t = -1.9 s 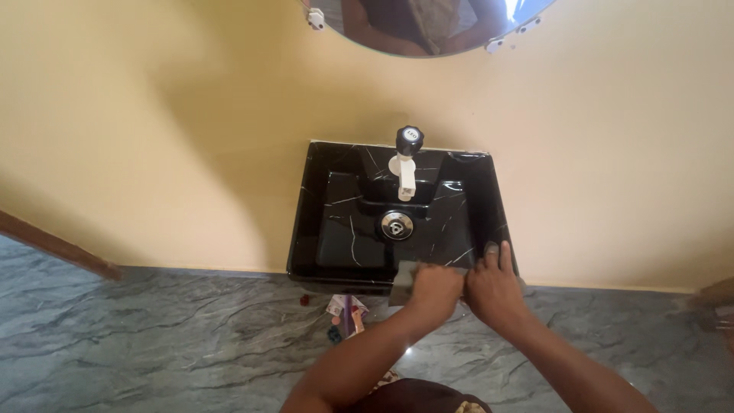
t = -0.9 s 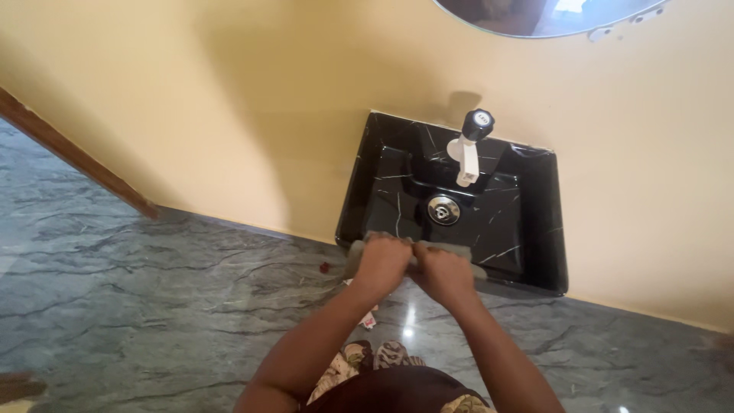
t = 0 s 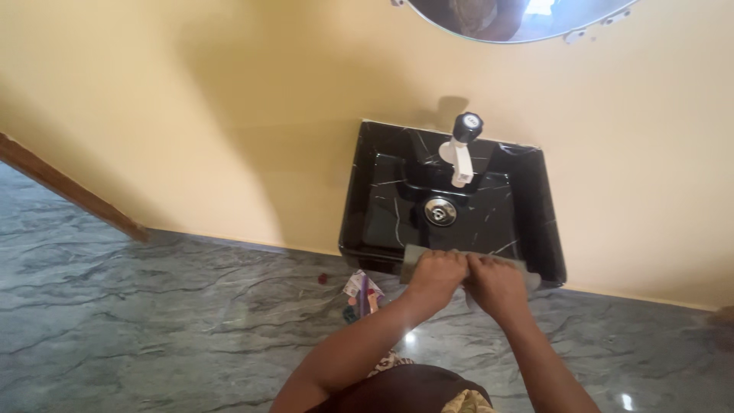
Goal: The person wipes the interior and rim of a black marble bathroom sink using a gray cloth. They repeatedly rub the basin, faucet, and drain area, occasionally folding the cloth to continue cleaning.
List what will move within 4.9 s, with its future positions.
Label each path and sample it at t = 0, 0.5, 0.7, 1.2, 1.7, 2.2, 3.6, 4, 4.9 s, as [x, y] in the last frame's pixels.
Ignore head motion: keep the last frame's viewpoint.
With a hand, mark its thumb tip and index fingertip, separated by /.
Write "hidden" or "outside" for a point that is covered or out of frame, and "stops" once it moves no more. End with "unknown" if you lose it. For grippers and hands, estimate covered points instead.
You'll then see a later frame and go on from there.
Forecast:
gray cloth: [466, 266] [386, 251] [395, 250] [479, 258] [507, 262] [414, 236] [407, 220] [498, 233] [492, 207]
left hand: [451, 278]/[454, 264] [375, 263]/[374, 259] [382, 264]/[382, 260] [464, 273]/[467, 270] [490, 274]/[495, 258] [416, 256]/[390, 246] [388, 212]/[375, 212] [388, 215]/[374, 212] [425, 233]/[403, 236]
right hand: [462, 278]/[471, 263] [379, 278]/[393, 264] [392, 273]/[401, 256] [474, 280]/[479, 256] [503, 283]/[508, 258] [409, 243]/[398, 241] [396, 228]/[394, 204] [477, 215]/[495, 188] [466, 190]/[492, 161]

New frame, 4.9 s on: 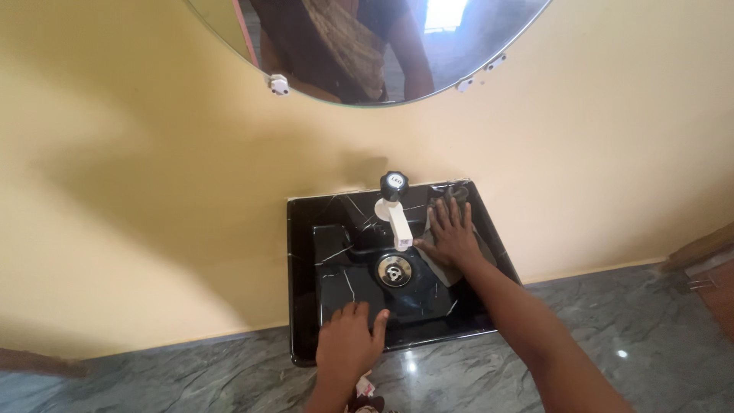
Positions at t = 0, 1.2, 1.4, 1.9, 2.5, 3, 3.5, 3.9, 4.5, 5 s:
gray cloth: [445, 250] [477, 258] [483, 268] [461, 242] [459, 204] [471, 230] [497, 285] [509, 312] [441, 315] [448, 261]
right hand: [416, 241]/[431, 206] [478, 282]/[479, 228] [481, 296]/[487, 265] [467, 266]/[471, 217] [453, 201]/[477, 182] [477, 246]/[472, 239] [503, 300]/[494, 291] [469, 326]/[503, 306] [415, 323]/[422, 313] [423, 251]/[434, 227]

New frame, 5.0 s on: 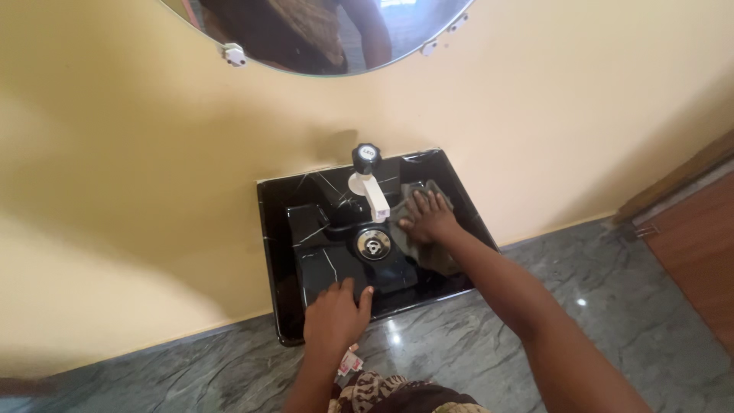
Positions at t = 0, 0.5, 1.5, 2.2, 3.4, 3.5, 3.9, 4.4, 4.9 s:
gray cloth: [424, 232] [415, 220] [368, 320] [419, 290] [421, 342] [423, 354] [387, 299] [374, 314] [342, 311]
left hand: [368, 289]/[349, 296] [361, 291]/[343, 298] [348, 308]/[349, 278] [411, 317]/[393, 298] [378, 324]/[370, 315] [374, 318]/[367, 311] [363, 272]/[348, 263] [412, 330]/[372, 323] [338, 328]/[339, 317]
right hand: [399, 224]/[408, 200] [396, 222]/[404, 194] [381, 340]/[363, 297] [412, 325]/[401, 283] [477, 311]/[461, 319] [475, 310]/[456, 315] [414, 273]/[408, 269] [417, 272]/[411, 247] [418, 269]/[411, 251]

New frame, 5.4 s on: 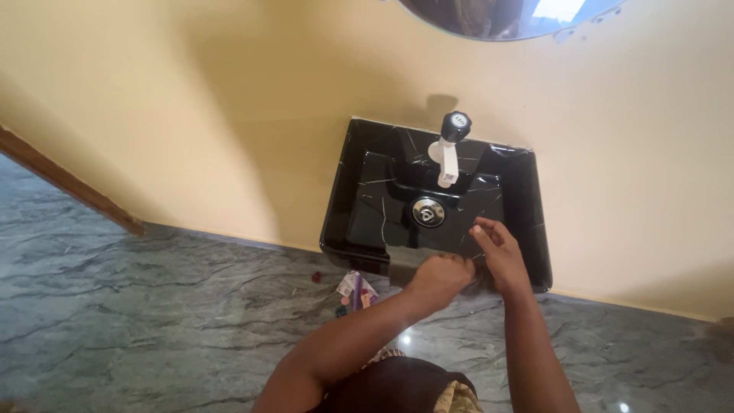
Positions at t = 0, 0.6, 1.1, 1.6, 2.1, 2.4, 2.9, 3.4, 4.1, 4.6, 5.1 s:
gray cloth: [417, 266] [370, 251] [342, 230] [422, 261] [455, 261] [418, 254] [484, 273] [506, 260] [510, 189] [531, 196] [535, 283]
left hand: [450, 279]/[459, 268] [369, 275]/[372, 241] [362, 267]/[376, 217] [396, 273]/[393, 224] [402, 236]/[395, 220] [392, 227]/[391, 212] [399, 234]/[391, 216] [446, 254]/[435, 232] [470, 255]/[453, 229] [472, 253]/[450, 240] [468, 250]/[447, 253]
right hand: [476, 229]/[475, 220] [428, 245]/[441, 228] [372, 274]/[372, 261] [438, 285]/[442, 262] [445, 294]/[461, 258] [367, 273]/[384, 248] [479, 281]/[494, 269] [519, 261]/[523, 243] [520, 174]/[538, 146] [537, 194]/[521, 183] [531, 267]/[527, 258]

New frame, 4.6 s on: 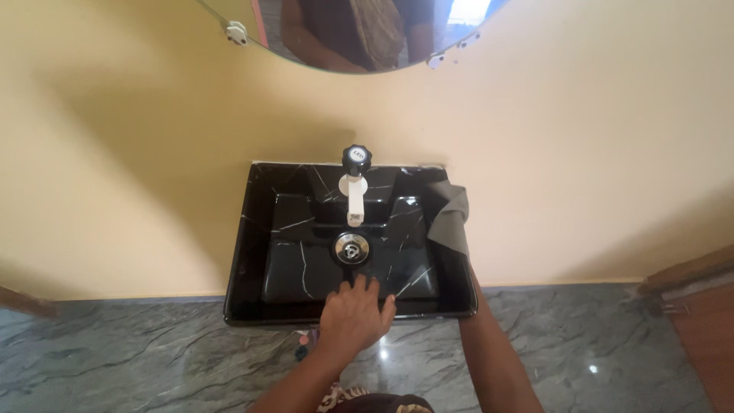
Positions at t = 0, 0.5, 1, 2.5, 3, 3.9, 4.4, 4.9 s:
gray cloth: [450, 220] [467, 309] [410, 299] [350, 297] [276, 236] [251, 258] [287, 301] [398, 310]
left hand: [390, 300]/[370, 287] [386, 297]/[369, 301] [376, 307]/[363, 305] [250, 273]/[246, 260] [231, 281]/[227, 262] [193, 280]/[199, 253] [222, 296]/[240, 286] [224, 294]/[240, 278]
right hand: [453, 218]/[439, 208] [459, 294]/[456, 283] [390, 294]/[395, 288] [348, 314]/[332, 298] [251, 227]/[269, 196] [235, 291]/[232, 251] [294, 343]/[254, 326] [409, 323]/[381, 324]

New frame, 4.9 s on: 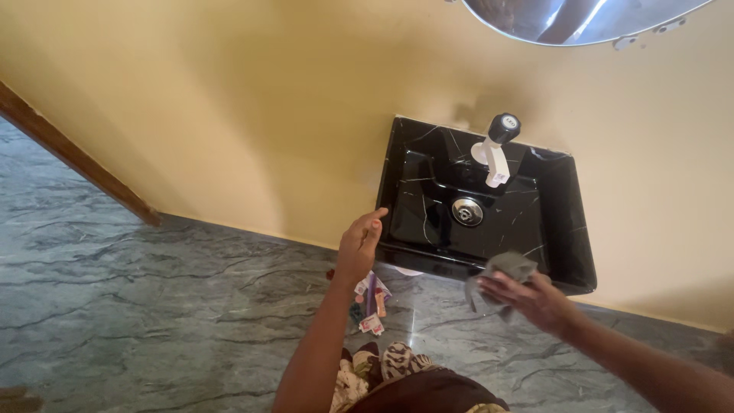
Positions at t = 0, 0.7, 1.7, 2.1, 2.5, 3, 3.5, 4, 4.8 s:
gray cloth: [501, 280] [362, 225] [396, 214] [388, 209] [396, 164] [384, 208] [392, 244] [467, 277] [412, 251]
left hand: [377, 221]/[382, 213] [345, 238]/[348, 230] [385, 209]/[378, 187] [392, 204]/[392, 170] [399, 154]/[387, 122] [382, 184]/[392, 190] [376, 244]/[367, 228] [453, 285]/[456, 270] [388, 268]/[397, 248]
right hand: [509, 294]/[482, 289] [360, 267]/[350, 231] [419, 176]/[416, 165] [424, 218]/[427, 207] [429, 230]/[438, 227] [412, 207]/[416, 186] [415, 237]/[404, 235] [514, 255]/[500, 251] [392, 282]/[407, 274]

